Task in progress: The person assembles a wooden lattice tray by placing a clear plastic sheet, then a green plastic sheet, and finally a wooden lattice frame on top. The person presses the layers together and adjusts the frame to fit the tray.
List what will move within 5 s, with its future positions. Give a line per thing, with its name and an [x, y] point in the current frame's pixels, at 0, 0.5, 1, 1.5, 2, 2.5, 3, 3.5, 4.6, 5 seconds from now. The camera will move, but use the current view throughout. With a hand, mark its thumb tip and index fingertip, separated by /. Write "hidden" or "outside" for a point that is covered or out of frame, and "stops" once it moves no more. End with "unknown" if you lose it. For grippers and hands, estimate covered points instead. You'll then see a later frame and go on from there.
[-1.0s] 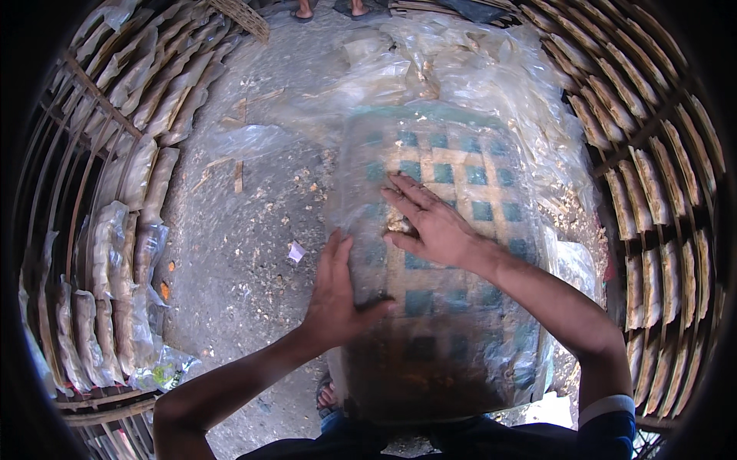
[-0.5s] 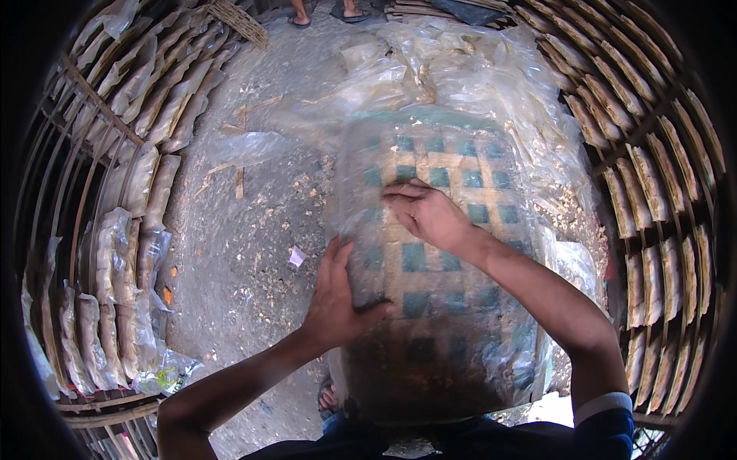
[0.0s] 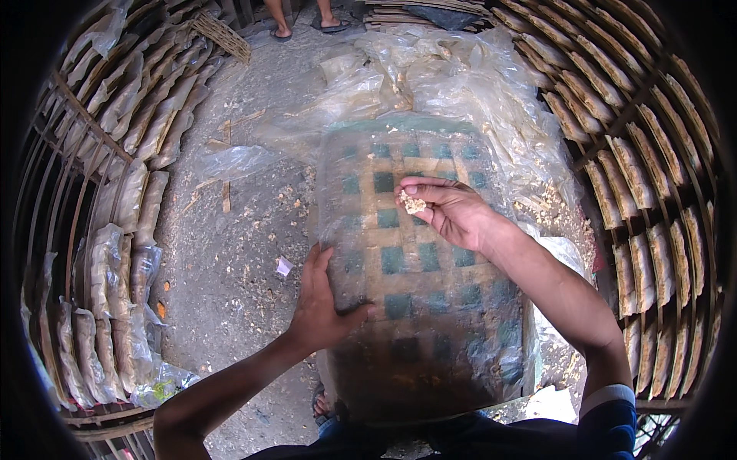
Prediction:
clear plastic sheet: [415, 259] [417, 256] [412, 255] [416, 258] [414, 256] [406, 256] [418, 257] [420, 254] [427, 269] [423, 270]
left hand: [369, 310]/[326, 247] [303, 242]/[289, 228] [308, 242]/[308, 240] [369, 179]/[373, 157] [358, 167]/[368, 160] [267, 153]/[275, 144] [408, 156]/[402, 135] [314, 170]/[308, 151] [357, 244]/[365, 216] [325, 284]/[307, 268]
right hand: [414, 190]/[405, 186] [562, 221]/[566, 213] [489, 169]/[494, 175] [479, 147]/[483, 149] [487, 159]/[493, 164] [499, 171]/[492, 171] [482, 157]/[485, 149] [502, 160]/[506, 149] [535, 310]/[529, 306] [584, 251]/[588, 237]

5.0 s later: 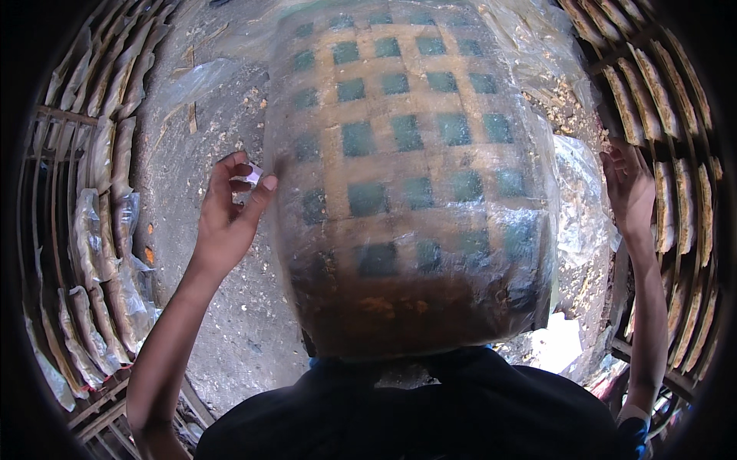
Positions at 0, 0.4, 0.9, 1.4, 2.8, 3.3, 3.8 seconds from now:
clear plastic sheet: [403, 155] [398, 156] [392, 159] [393, 157] [403, 141] [423, 138] [388, 133]
left hand: [276, 183]/[260, 168] [293, 261]/[292, 255] [294, 273]/[295, 264] [246, 204]/[232, 169] [362, 342]/[386, 322] [283, 156]/[286, 138] [276, 118]/[273, 119]
right hand: [608, 154]/[612, 138] [402, 319]/[362, 298] [433, 344]/[396, 323] [428, 331]/[390, 319] [578, 144]/[578, 134] [531, 208]/[529, 193] [523, 136]/[507, 150]

